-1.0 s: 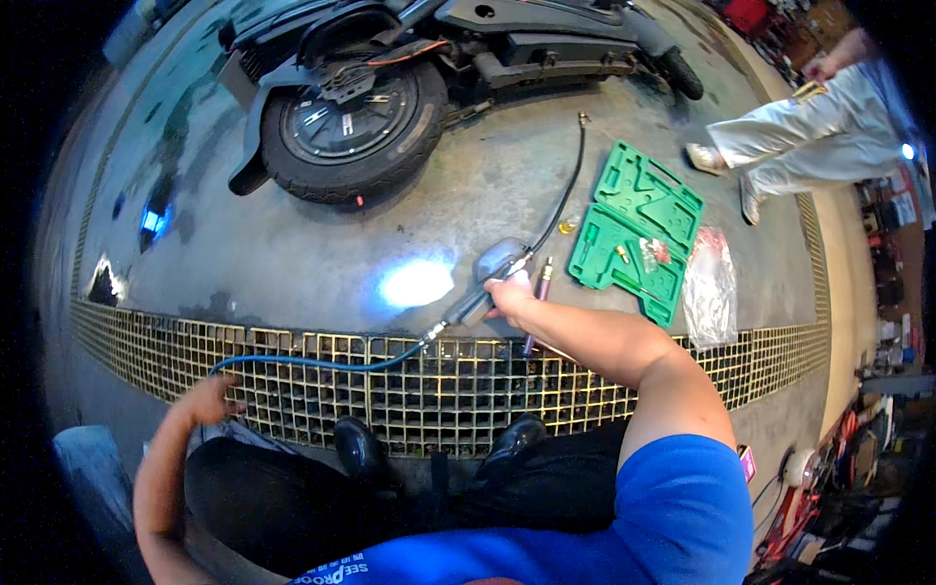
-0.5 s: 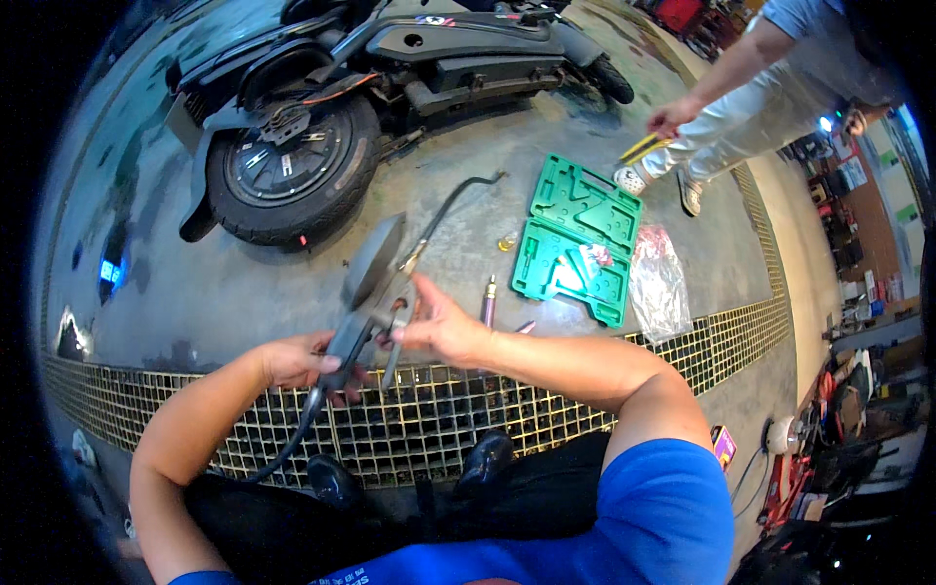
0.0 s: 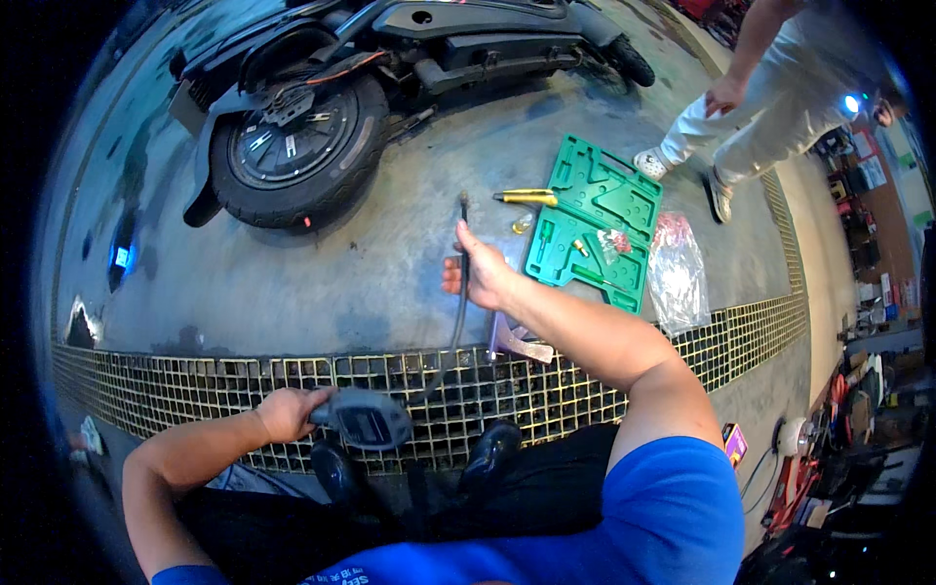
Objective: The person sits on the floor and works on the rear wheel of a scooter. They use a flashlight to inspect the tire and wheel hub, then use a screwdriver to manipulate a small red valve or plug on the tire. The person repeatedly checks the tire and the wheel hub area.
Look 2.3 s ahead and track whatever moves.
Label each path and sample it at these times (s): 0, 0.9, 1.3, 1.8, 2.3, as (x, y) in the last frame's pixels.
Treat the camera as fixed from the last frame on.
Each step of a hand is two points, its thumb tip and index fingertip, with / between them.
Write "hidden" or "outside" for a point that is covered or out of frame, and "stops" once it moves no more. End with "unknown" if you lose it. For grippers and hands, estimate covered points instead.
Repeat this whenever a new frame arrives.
grey tire inflator gauge with hose: (363, 418) (336, 415) (329, 409) stops
yellow utility knife: (526, 196) (519, 214) (507, 213) (447, 226) (367, 222)
left hand: (313, 429)/(332, 392) (288, 435)/(301, 408) (291, 440)/(301, 408) (297, 383)/(292, 371) (325, 221)/(330, 226)
right hand: (461, 223)/(449, 243) (532, 244)/(535, 240) (525, 223)/(520, 211) (446, 222)/(441, 226) (371, 227)/(380, 236)

